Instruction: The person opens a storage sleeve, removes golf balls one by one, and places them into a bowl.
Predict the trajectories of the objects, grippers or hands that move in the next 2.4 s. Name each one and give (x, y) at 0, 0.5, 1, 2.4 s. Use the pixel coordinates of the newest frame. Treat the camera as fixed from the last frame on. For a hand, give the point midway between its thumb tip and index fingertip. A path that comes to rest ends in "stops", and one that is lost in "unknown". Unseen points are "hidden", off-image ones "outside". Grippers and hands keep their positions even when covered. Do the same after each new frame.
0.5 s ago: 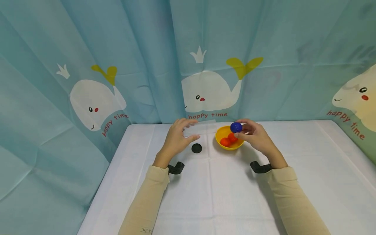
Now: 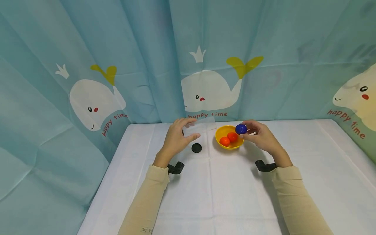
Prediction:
clear plastic storage sleeve: (199, 126) (197, 123) (196, 123) (184, 127)
blue golf ball: (241, 129) (241, 134) (239, 137) (233, 144)
left hand: (198, 128) (197, 126) (195, 126) (184, 129)
right hand: (240, 130) (241, 135) (238, 139) (248, 130)

